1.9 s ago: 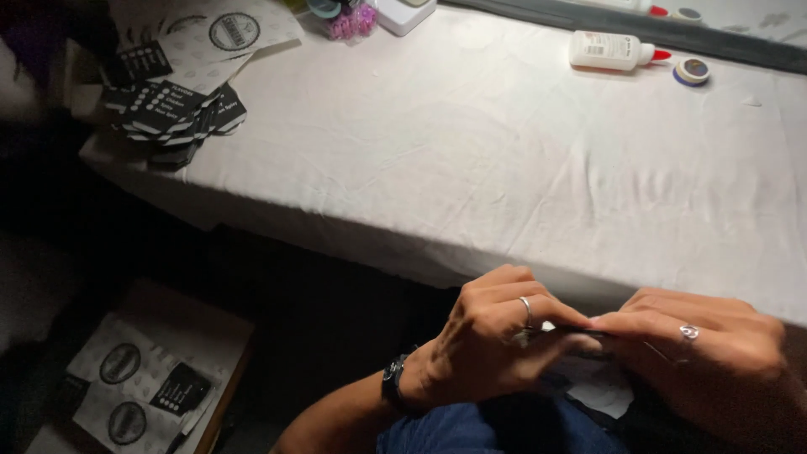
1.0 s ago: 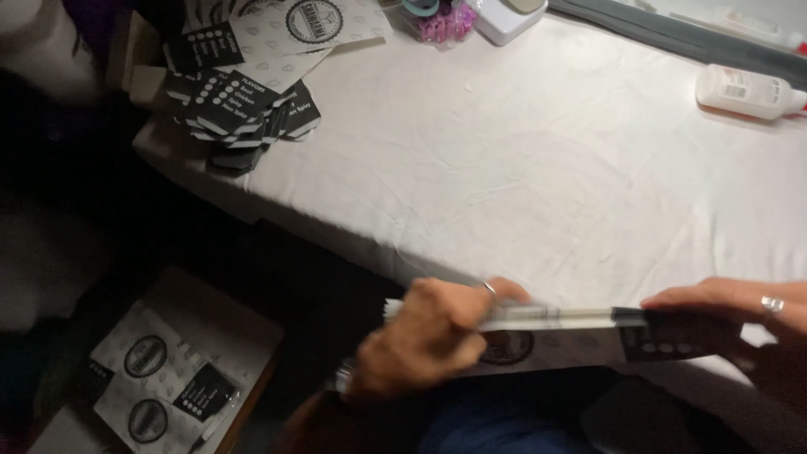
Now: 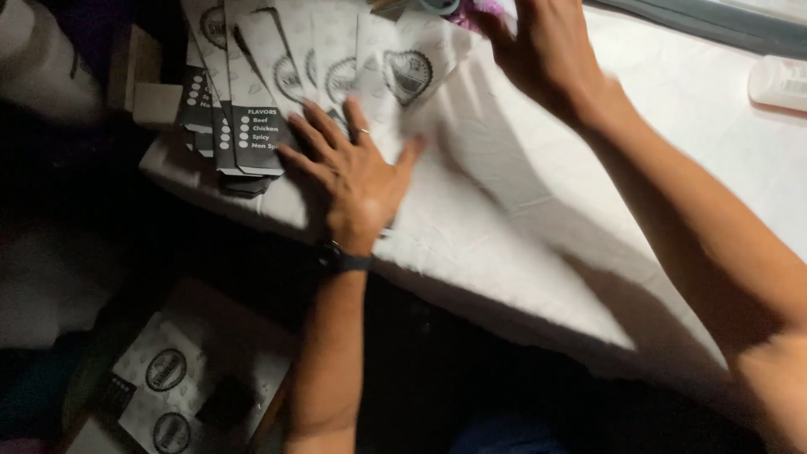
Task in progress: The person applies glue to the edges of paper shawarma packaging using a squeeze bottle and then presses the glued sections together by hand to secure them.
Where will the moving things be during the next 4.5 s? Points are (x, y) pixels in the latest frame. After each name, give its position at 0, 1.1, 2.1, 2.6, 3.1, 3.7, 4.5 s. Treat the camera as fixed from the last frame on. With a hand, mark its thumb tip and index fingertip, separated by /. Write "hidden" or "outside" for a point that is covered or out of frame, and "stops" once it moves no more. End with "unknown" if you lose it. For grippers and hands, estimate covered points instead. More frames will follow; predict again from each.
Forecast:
paper shawarma wrapper: hidden (719, 216) outside outside outside outside outside
paper shawarma wrapper: hidden (801, 220) (752, 221) (752, 221) (752, 221) outside outside
paper shawarma wrapper: (349, 113) (585, 221) stops
paper shawarma wrapper: (300, 103) (548, 158) stops
left hand: (423, 133)/(344, 92) (686, 275)/(710, 240) outside outside outside outside outside

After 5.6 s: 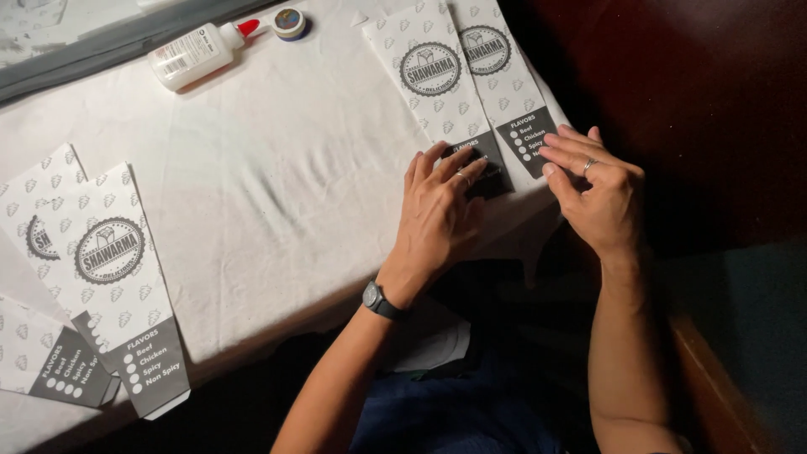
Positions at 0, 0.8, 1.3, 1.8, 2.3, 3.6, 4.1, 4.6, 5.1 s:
paper shawarma wrapper: (122, 288) (115, 284) (236, 214) (233, 200) (268, 183) (281, 181) (393, 128) (376, 142) (376, 142)
paper shawarma wrapper: (53, 262) (53, 262) (165, 208) (152, 219) (150, 223) (150, 223) (150, 223) (150, 223) (252, 195)
left hand: (477, 207)/(485, 162) (211, 315)/(173, 268) (264, 253)/(217, 216) (219, 286)/(170, 253) (336, 292)/(319, 276) (323, 286)/(327, 245) (432, 234)/(443, 196) (390, 243)/(389, 209) (304, 285)/(294, 249)
right hand: (543, 163)/(539, 148) (543, 174)/(538, 163) (301, 310)/(274, 294) (293, 330)/(272, 291) (330, 291)/(324, 270) (386, 247)/(358, 238) (485, 190)/(478, 177) (482, 198)/(467, 187) (429, 219)/(420, 217)

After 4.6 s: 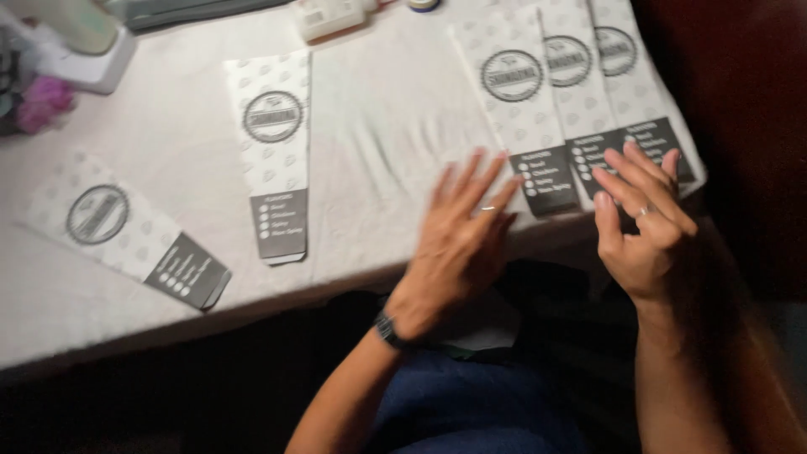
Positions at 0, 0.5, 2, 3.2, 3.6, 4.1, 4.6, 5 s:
paper shawarma wrapper: (275, 154) (367, 143) (404, 134) (464, 120) stops
paper shawarma wrapper: (126, 232) (126, 232) (126, 232) (116, 228) (398, 128) stops
left hand: (498, 211)/(510, 176) (397, 237)/(399, 200) (418, 238)/(423, 223) (208, 272)/(185, 246) (432, 218)/(426, 184) (444, 244)/(433, 224) (432, 236)/(428, 232) (416, 233)/(424, 209)
right hand: (602, 184)/(590, 171) (540, 197)/(532, 192) (436, 232)/(444, 224) (484, 212)/(479, 201) (479, 212)/(477, 194) (441, 239)/(440, 223) (437, 231)/(444, 231) (458, 215)/(450, 212)

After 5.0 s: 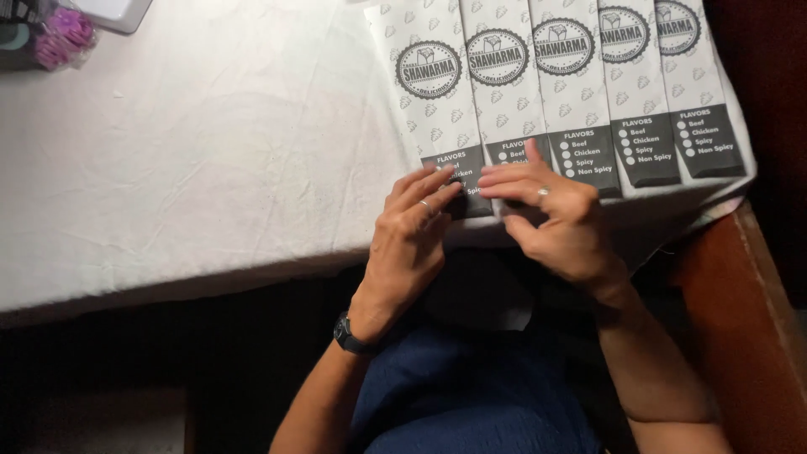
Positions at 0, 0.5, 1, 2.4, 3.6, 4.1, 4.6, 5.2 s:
paper shawarma wrapper: (436, 107) (446, 103) (458, 107) stops
paper shawarma wrapper: hidden hidden hidden (370, 128) (390, 121) stops
paper shawarma wrapper: hidden hidden hidden (295, 132) (320, 134) stops
paper shawarma wrapper: hidden hidden hidden (204, 130) (253, 123) (253, 123) (139, 147) (138, 152)
left hand: (447, 214)/(459, 189) (450, 220)/(471, 186) (30, 173)/outside (367, 182)/(337, 139) (408, 227)/(402, 224) (356, 218)/(358, 196) (261, 206)/(251, 188) (316, 244)/(309, 223)
right hand: (495, 198)/(488, 194) (518, 199)/(520, 179) (462, 208)/(452, 198) (438, 230)/(426, 207) (415, 222)/(422, 223) (418, 221)/(399, 214) (359, 244)/(341, 223) (346, 248)/(343, 226)

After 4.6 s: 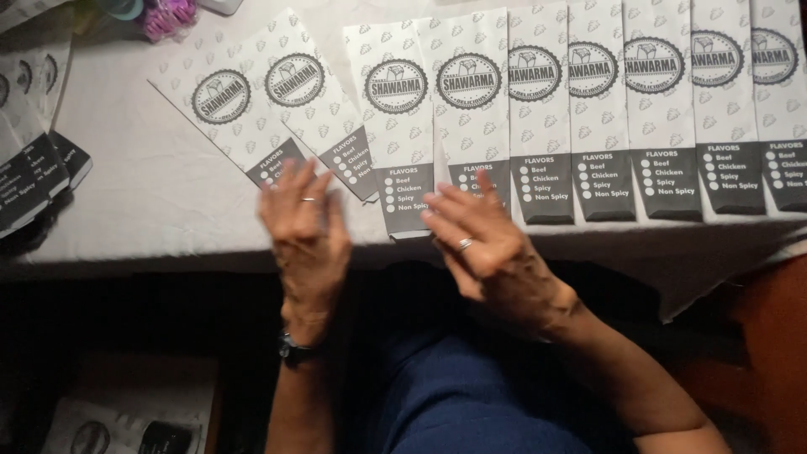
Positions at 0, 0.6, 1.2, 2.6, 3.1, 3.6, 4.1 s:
paper shawarma wrapper: (315, 107) (315, 107) (315, 107) (305, 121) (355, 131) (343, 137) (336, 136)
left hand: (341, 190)/(334, 172) (391, 232)/(391, 210) (415, 225)/(408, 223) (347, 206)/(353, 178) (384, 226)/(393, 199) (366, 244)/(362, 228) (353, 226)/(352, 226)
right hand: (437, 236)/(425, 214) (425, 238)/(424, 217) (429, 220)/(440, 220) (435, 232)/(435, 208) (414, 230)/(415, 212) (369, 239)/(377, 231) (380, 226)/(385, 231)

